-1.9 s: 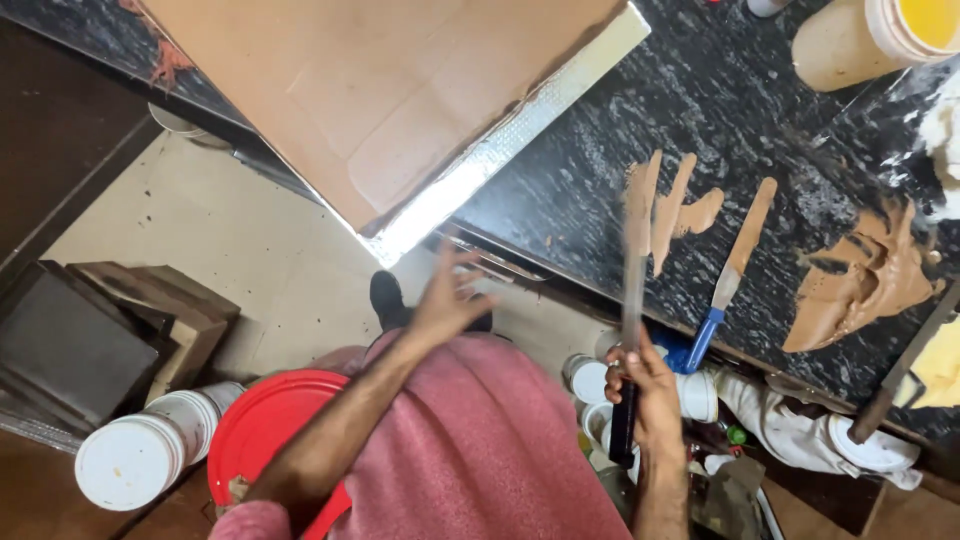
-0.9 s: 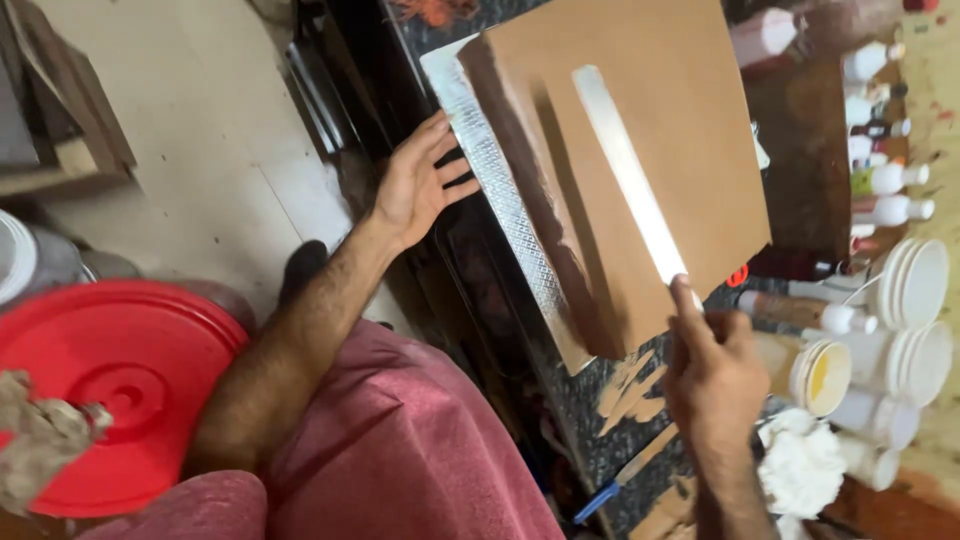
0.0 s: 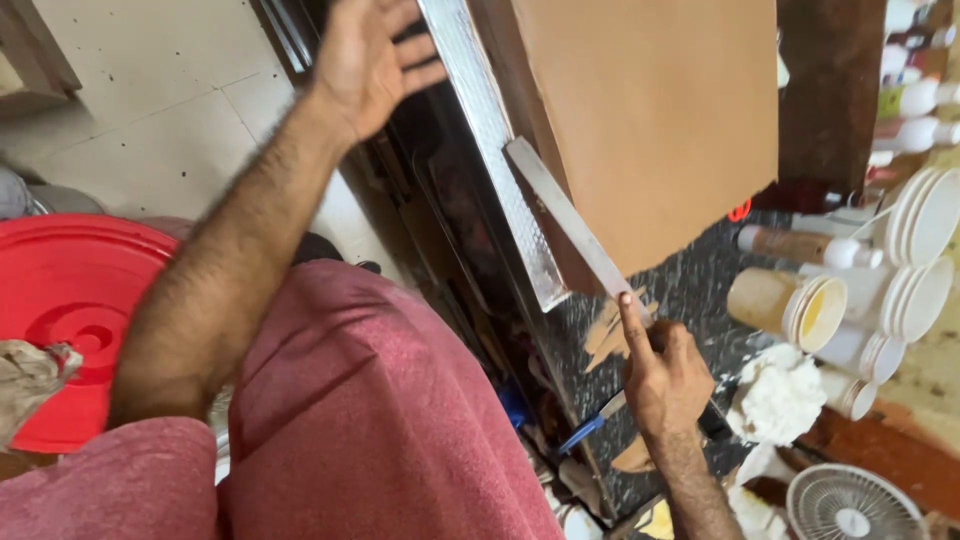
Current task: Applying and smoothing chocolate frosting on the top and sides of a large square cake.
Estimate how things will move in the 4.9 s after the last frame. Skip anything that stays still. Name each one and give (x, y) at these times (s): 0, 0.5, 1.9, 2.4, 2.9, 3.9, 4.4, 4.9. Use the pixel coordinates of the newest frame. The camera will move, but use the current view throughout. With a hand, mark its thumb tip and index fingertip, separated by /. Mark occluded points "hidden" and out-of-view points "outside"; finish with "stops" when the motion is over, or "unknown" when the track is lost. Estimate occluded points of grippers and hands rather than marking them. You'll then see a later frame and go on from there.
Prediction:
square chocolate-frosted cake on silver board: (638, 120) hidden (630, 41) (621, 33) (636, 91) (605, 99) (591, 72) (609, 139)
long black-handled icing knife: (618, 288) (648, 388) hidden (650, 206) (637, 217) (613, 236) (566, 229) (528, 325)
right hand: (647, 339)/(627, 299) (620, 410)/(645, 392) unknown

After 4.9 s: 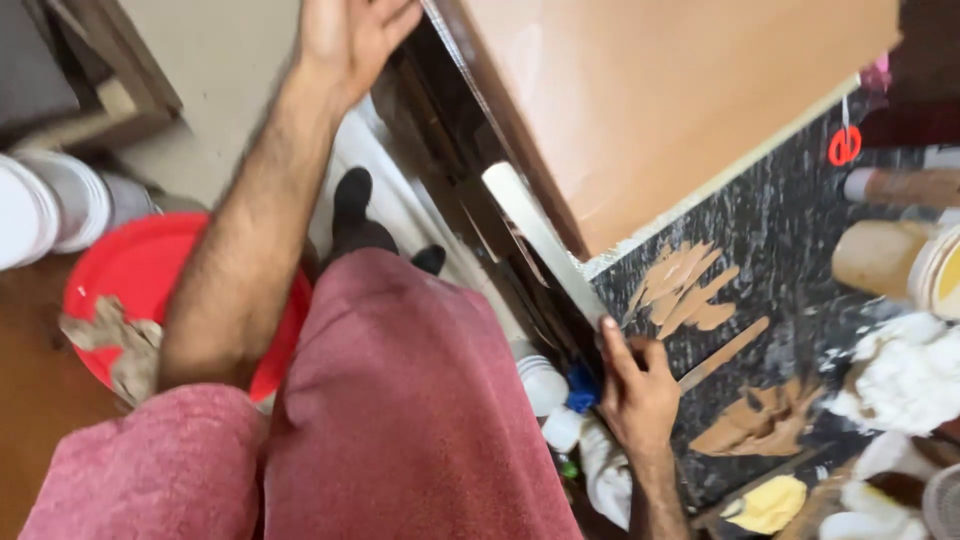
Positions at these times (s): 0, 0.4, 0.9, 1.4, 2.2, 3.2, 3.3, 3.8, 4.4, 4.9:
square chocolate-frosted cake on silver board: (660, 83) (606, 103) (691, 70) stops
long black-handled icing knife: (582, 293) (656, 315) (747, 370) (729, 434) (707, 491) (725, 356) (728, 337) (704, 350) (618, 329) (641, 279)
blue-handled palette knife: (698, 374) (698, 374) (698, 374) (711, 384) (597, 321) (617, 297) (598, 310) (702, 419) (700, 384) (665, 448)
left hand: outside (457, 109)/(481, 116) (574, 405)/(573, 391) (589, 444)/(584, 433) (569, 455)/(560, 443) (612, 383)/(598, 392) (618, 373)/(604, 382) (629, 351)/(612, 353) (539, 332)/(522, 340) (556, 319)/(547, 330)
right hand: (617, 356)/(613, 320) (626, 370)/(655, 337) (690, 393)/(723, 377) (662, 406)/(687, 409) (579, 368)/(594, 351) (604, 353)/(618, 338) (592, 386)/(611, 364) (653, 449)/(678, 443) (665, 422)/(680, 411) (656, 472)/(644, 461)

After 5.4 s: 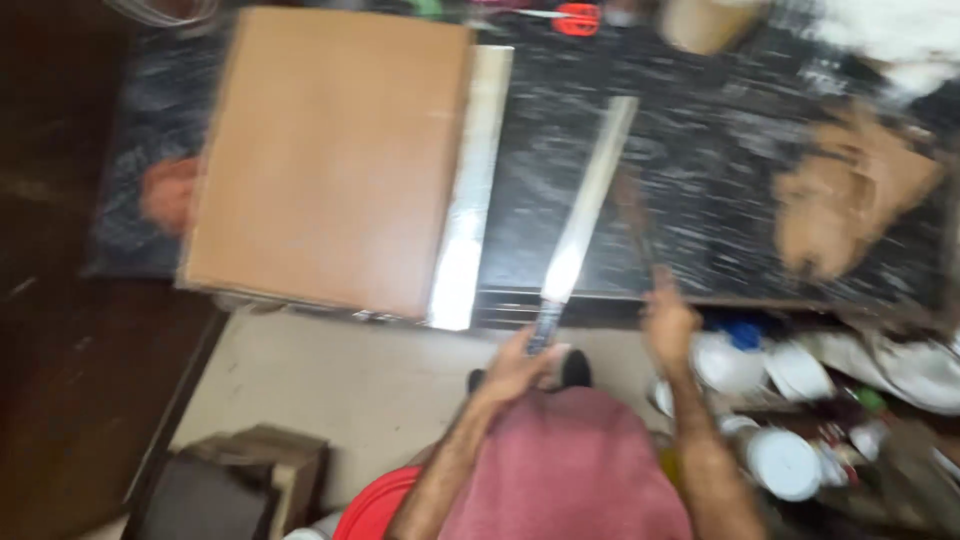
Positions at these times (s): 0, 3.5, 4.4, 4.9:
square chocolate-frosted cake on silver board: (338, 165) hidden (354, 131) (361, 129)
blue-handled palette knife: (645, 247) hidden (712, 208) (712, 208)
white triangular icing scraper: hidden (530, 67) (497, 31) (494, 13)
right hand: (666, 293)/(675, 268) (530, 26)/(545, 13) (519, 43)/(515, 38) (509, 18)/(506, 10)

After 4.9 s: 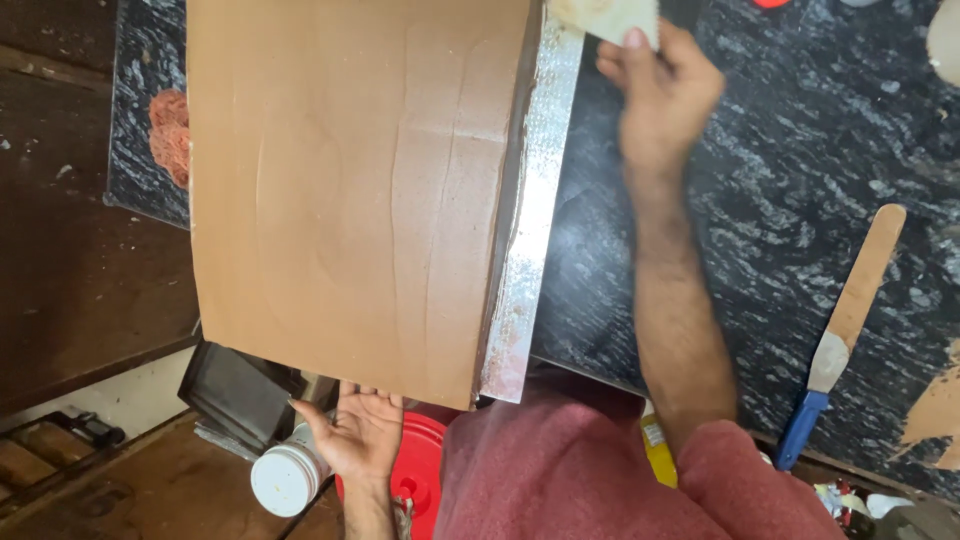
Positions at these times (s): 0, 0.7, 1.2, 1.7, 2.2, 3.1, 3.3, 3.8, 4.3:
square chocolate-frosted cake on silver board: (367, 187) (363, 190) (351, 216) (342, 254) (351, 238) (362, 170) (360, 190) (353, 243) (352, 265)
white triangular icing scraper: (612, 15) (573, 36) (515, 168) (484, 352) (679, 379) (575, 1) (546, 32) (506, 248) (509, 391)
left hand: (290, 399)/(354, 347) (288, 401)/(354, 348) (283, 408)/(354, 347) (279, 407)/(352, 340) (287, 397)/(357, 340) (233, 412)/(304, 339) (233, 416)/(304, 340) (237, 421)/(306, 344) (245, 422)/(314, 343)
right hand: (634, 34)/(635, 12) (566, 43)/(575, 18) (531, 224)/(536, 202) (507, 396)/(509, 378) (694, 420)/(695, 414) (590, 35)/(591, 11) (557, 82)/(563, 59) (535, 293)/(536, 276) (536, 424)/(538, 412)

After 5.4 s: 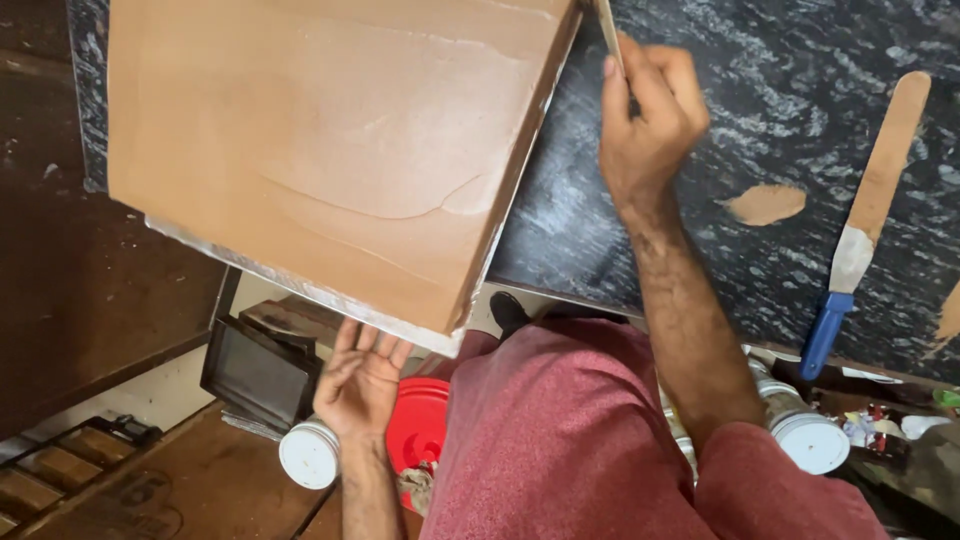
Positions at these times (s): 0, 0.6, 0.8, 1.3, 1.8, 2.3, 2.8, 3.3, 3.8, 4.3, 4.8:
square chocolate-frosted cake on silver board: (338, 143) (322, 141) (323, 127) (320, 92) (321, 97) (317, 130) (318, 162) (322, 158) (335, 129) (341, 123) (303, 107)
white triangular icing scraper: (606, 27) (533, 73) (534, 167) (626, 203) outside (536, 72) (508, 255) (530, 272) (599, 53) outside (474, 127)
left hand: (349, 362)/(354, 309) (397, 369)/(397, 310) (396, 369)/(401, 305) (395, 358)/(402, 297) (385, 353)/(391, 297) (387, 357)/(394, 297) (384, 358)/(394, 298) (418, 341)/(419, 278) (350, 346)/(359, 308) (367, 361)/(377, 322) (379, 364)/(394, 297)
right hand: (615, 64)/(620, 36) (557, 138)/(560, 113) (573, 210)/(575, 190) (630, 236)/(628, 221) outside (559, 132)/(562, 107) (536, 300)/(538, 281) (563, 313)/(565, 297) (622, 114)/(628, 91) outside (530, 162)/(527, 141)

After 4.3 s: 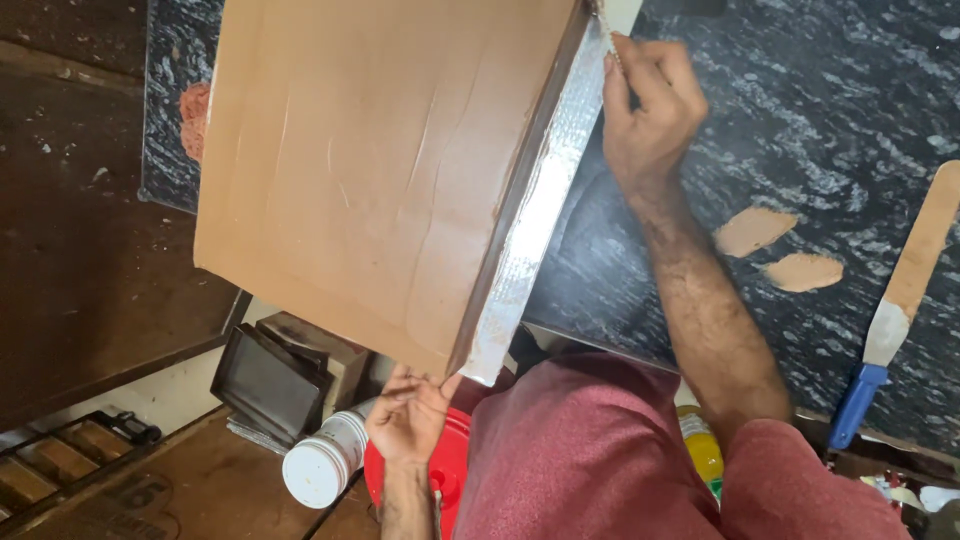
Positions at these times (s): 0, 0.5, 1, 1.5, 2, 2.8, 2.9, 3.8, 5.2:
square chocolate-frosted cake on silver board: (398, 165) (370, 153) (376, 136) (383, 134) (374, 162) (358, 222) (355, 224) (392, 190) (363, 187)
white triangular icing scraper: (605, 23) (535, 189) (639, 299) outside (551, 30) (500, 308) (498, 331) (612, 240) (793, 330)
left hand: (401, 393)/(413, 356) (415, 399)/(433, 333) (377, 375)/(382, 322) (368, 373)/(371, 321) (368, 379)/(370, 325) (371, 379)/(377, 319) (372, 378)/(376, 319) (403, 366)/(408, 325) (404, 411)/(412, 358)
right hand: (614, 62)/(618, 36) (584, 224)/(584, 206) (651, 341)/(649, 321) (648, 43)/(662, 15) (570, 86)/(574, 62) (531, 350)/(529, 335) (530, 367)/(528, 354) (644, 283)/(647, 269) (771, 377)/(776, 360)

